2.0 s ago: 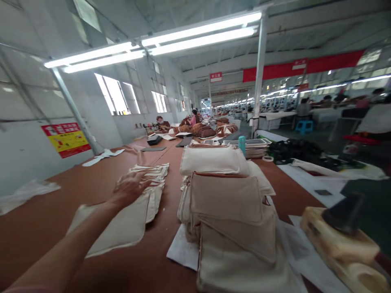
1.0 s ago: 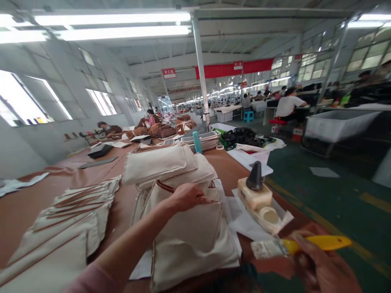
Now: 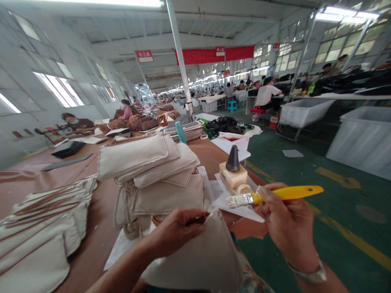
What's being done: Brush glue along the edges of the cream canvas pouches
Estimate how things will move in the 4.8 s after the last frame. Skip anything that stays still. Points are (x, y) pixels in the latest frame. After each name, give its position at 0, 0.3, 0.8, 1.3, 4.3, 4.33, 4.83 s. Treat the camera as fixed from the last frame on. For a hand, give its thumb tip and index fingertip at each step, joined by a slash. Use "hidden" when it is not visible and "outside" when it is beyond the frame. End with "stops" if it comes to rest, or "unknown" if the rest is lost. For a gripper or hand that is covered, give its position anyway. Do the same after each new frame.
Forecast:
yellow-handled glue brush: (272, 195) (256, 199) (269, 205) (269, 224) hidden hidden hidden
cream canvas pouch: (192, 256) (197, 259) (197, 258) (165, 229) outside stops
cream canvas pouch: (133, 156) (133, 156) (133, 156) (133, 156) (128, 155) (128, 155) (142, 179)
left hand: (210, 231)/(215, 228) (208, 238)/(212, 243) (215, 263)/(206, 253) (204, 260)/(207, 257) (145, 158)/(146, 151) (145, 157)/(145, 151) (162, 186)/(170, 173)
right hand: (257, 192)/(256, 196) (245, 194)/(244, 199) (264, 197)/(265, 202) (259, 215)/(259, 222) unknown

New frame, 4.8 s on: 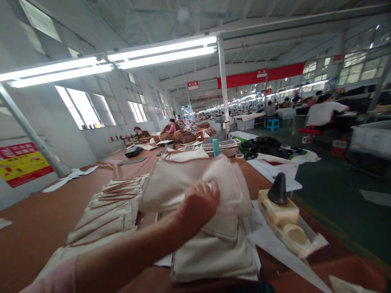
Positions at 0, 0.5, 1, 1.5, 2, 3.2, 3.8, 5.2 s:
yellow-handled glue brush: hidden outside (331, 267) (335, 266) (361, 253) (345, 254) (280, 220) (303, 245)
cream canvas pouch: (192, 186) (203, 237) (203, 238) (204, 239) (203, 240) (213, 249) (220, 254) (219, 248)
left hand: (206, 195)/(213, 185) (227, 225)/(227, 220) (227, 220)/(224, 218) (228, 220)/(228, 222) (233, 226)/(230, 221) (231, 217)/(227, 221) (236, 228)/(240, 236) (255, 276)/(256, 279)

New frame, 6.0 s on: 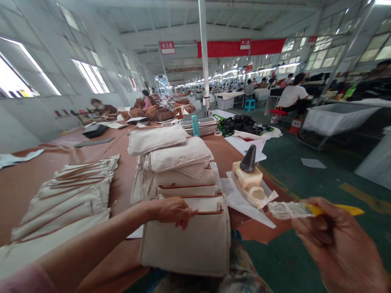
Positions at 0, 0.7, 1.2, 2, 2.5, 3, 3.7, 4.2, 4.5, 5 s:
yellow-handled glue brush: (315, 210) (283, 216) (289, 218) (238, 198) (249, 194) (245, 200) (257, 204) (267, 207) (273, 209) (298, 219)
cream canvas pouch: (185, 240) (187, 243) (186, 240) (187, 243) (187, 241) (185, 243) (163, 269) outside (67, 243) (67, 243)
cream canvas pouch: (189, 200) (189, 200) (189, 200) (189, 200) (189, 200) (189, 200) (189, 200) (189, 200) (180, 225) (192, 225)
left hand: (198, 211)/(184, 231) (213, 223)/(210, 218) (200, 229)/(196, 231) (205, 229)/(208, 228) (215, 234)/(212, 236) (210, 239)/(210, 245) (179, 250)/(168, 250) (79, 217)/(81, 207) (190, 206)/(191, 201) (211, 210)/(210, 208)
right hand: (313, 199)/(324, 219) (279, 210)/(285, 221) (286, 210)/(293, 223) (233, 193)/(236, 199) (240, 190)/(242, 197) (237, 198)/(240, 204) unknown

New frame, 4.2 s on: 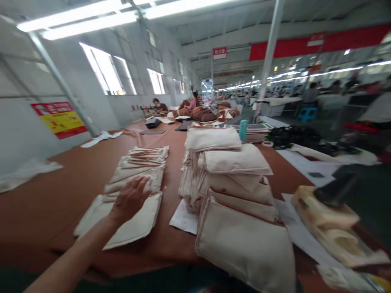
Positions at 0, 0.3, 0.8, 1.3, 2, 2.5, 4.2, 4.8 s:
yellow-handled glue brush: outside outside outside outside (355, 244) (339, 229) hidden outside
cream canvas pouch: (119, 218) (159, 209) stops
cream canvas pouch: (244, 244) (248, 240) (244, 242) (251, 255) (242, 255) (254, 265) (290, 255) (255, 262)
left hand: (155, 189)/(156, 181) (249, 218)/(249, 211) (271, 231)/(270, 229) (270, 242)/(267, 248) (264, 229)/(265, 225) (283, 240)/(283, 251) (310, 189)/(281, 206) (273, 229)/(267, 226)

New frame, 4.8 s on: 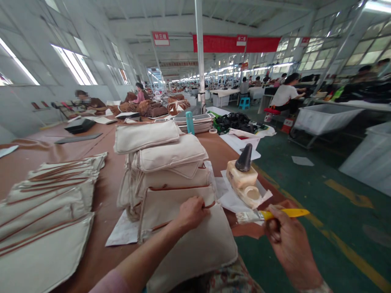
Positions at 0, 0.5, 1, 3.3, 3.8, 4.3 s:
yellow-handled glue brush: (271, 215) (246, 202) (259, 202) hidden hidden (289, 192)
cream canvas pouch: (192, 247) (206, 262) (209, 280) outside outside (51, 228)
cream canvas pouch: (171, 204) (171, 204) (171, 204) (171, 204) (171, 204) (177, 211)
left hand: (206, 210)/(204, 209) (222, 230)/(229, 229) (225, 234)/(229, 240) (54, 259)/(49, 244) (87, 202)/(94, 195) (197, 188)/(197, 189)
right hand: (269, 208)/(275, 216) (243, 194)/(248, 202) (253, 195)/(257, 201) unknown

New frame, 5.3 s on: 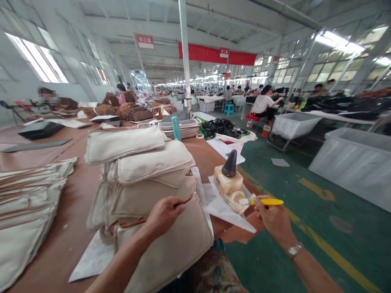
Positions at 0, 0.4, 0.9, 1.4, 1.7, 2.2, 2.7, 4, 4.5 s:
yellow-handled glue brush: (261, 202) (261, 206) (248, 209) (261, 210) (266, 230) (304, 214) (321, 235) (245, 202) (277, 206)
cream canvas pouch: (168, 243) (178, 259) (188, 274) (170, 245) (175, 256) (193, 243) (169, 270) (204, 263) (208, 282)
left hand: (185, 206)/(184, 212) (190, 218)/(194, 221) (196, 232)/(201, 230) (198, 259)/(204, 257) (198, 262)/(202, 262) (225, 241)/(210, 238) (172, 196)/(165, 208) (216, 230)/(215, 235) (215, 245)/(210, 251)
right hand: (260, 199)/(258, 201) (257, 200)/(256, 204) (237, 199)/(238, 205) (255, 200)/(255, 207) (255, 214)/(257, 221) (302, 204)/(305, 213) (306, 223)/(310, 233) (243, 195)/(244, 200) (271, 196)/(270, 204)

